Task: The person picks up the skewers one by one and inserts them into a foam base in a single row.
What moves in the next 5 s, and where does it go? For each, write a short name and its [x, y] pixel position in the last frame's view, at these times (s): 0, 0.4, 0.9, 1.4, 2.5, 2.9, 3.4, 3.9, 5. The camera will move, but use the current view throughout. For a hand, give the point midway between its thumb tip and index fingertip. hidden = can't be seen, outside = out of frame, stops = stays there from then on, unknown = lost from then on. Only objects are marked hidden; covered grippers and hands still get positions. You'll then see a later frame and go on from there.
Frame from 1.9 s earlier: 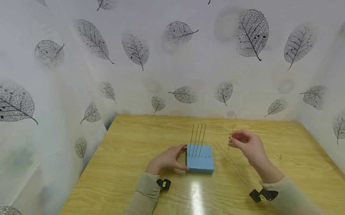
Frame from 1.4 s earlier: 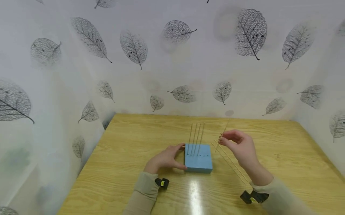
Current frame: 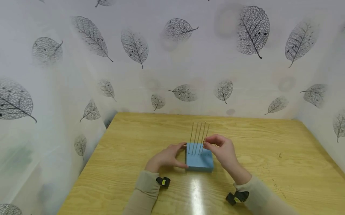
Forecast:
thin wooden skewer: [233, 161] [233, 161] [233, 161] [233, 161] [233, 161] [233, 161] [233, 161] [241, 165] [229, 129]
right hand: [204, 143] [204, 143] [207, 143] [221, 144] [230, 154] [229, 156] [230, 155] [231, 145] [228, 130]

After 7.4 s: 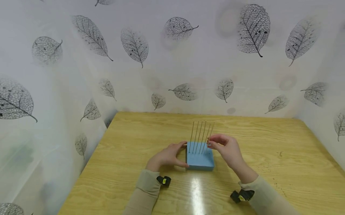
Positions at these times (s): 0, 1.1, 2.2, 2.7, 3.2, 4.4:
thin wooden skewer: [230, 162] [230, 162] [230, 161] [236, 166] [231, 135] [218, 133]
right hand: [209, 141] [227, 149] [224, 158] [226, 154] [231, 134] [217, 135]

